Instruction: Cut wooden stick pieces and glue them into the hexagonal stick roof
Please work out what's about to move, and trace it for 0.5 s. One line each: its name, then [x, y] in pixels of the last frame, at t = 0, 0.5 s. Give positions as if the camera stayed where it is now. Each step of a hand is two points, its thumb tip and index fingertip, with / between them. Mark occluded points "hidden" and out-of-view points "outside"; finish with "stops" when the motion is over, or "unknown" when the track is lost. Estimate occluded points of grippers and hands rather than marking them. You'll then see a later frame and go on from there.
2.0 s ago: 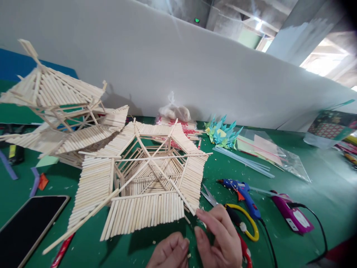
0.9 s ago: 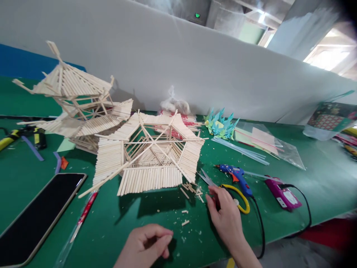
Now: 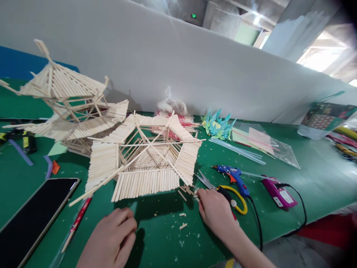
right hand: [204, 199]/[199, 199] [202, 192]/[199, 200]

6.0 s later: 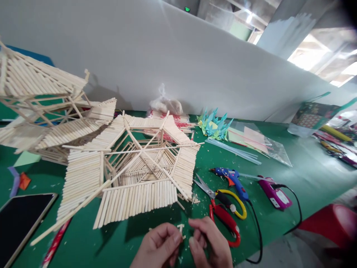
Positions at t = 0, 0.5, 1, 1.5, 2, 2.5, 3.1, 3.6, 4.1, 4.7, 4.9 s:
short wooden stick piece: hidden [197, 241] [189, 244] [179, 224] [174, 220] [179, 221] [183, 225] [183, 229] stops
small wooden stick stub: hidden hidden hidden hidden hidden [187, 227] [186, 232] [187, 235] [185, 232] stops
right hand: [193, 238]/[188, 226] [200, 226]/[199, 239] [189, 235]/[188, 246] [201, 201]/[199, 204] [200, 204]/[194, 205] [186, 223]/[187, 223] [183, 224]/[182, 211] [185, 227]/[182, 221] [184, 226]/[182, 226] [184, 224]/[183, 223] [185, 228]/[183, 226]

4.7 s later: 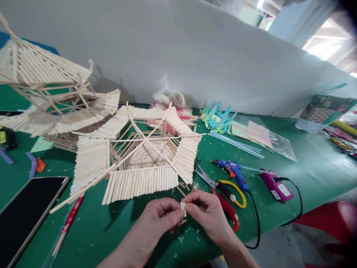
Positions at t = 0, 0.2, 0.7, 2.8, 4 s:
short wooden stick piece: [182, 208] [182, 209] [193, 205] hidden hidden
small wooden stick stub: [185, 211] [185, 211] [205, 195] [182, 191] [178, 183]
left hand: [186, 211]/[185, 220] [188, 214]/[187, 222] [184, 199]/[181, 210] [179, 194]/[177, 199] [177, 188]/[172, 171]
right hand: [183, 206]/[182, 205] [185, 210]/[183, 208] [207, 187]/[205, 195] [183, 198]/[183, 209] [178, 185]/[175, 187]

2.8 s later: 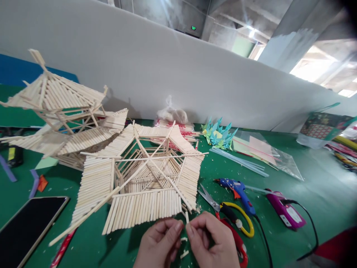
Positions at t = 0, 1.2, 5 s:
small wooden stick stub: [187, 218] [183, 208] [183, 207]
left hand: [184, 222]/[182, 228] [182, 215]/[176, 194] unknown
right hand: [188, 226]/[188, 240] [183, 211]/[179, 213] [188, 213]/[182, 201]

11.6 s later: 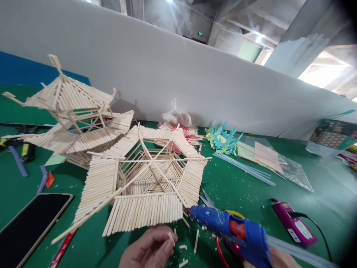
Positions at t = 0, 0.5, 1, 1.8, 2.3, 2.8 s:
small wooden stick stub: hidden hidden [183, 245] [187, 241] [191, 237] [185, 213]

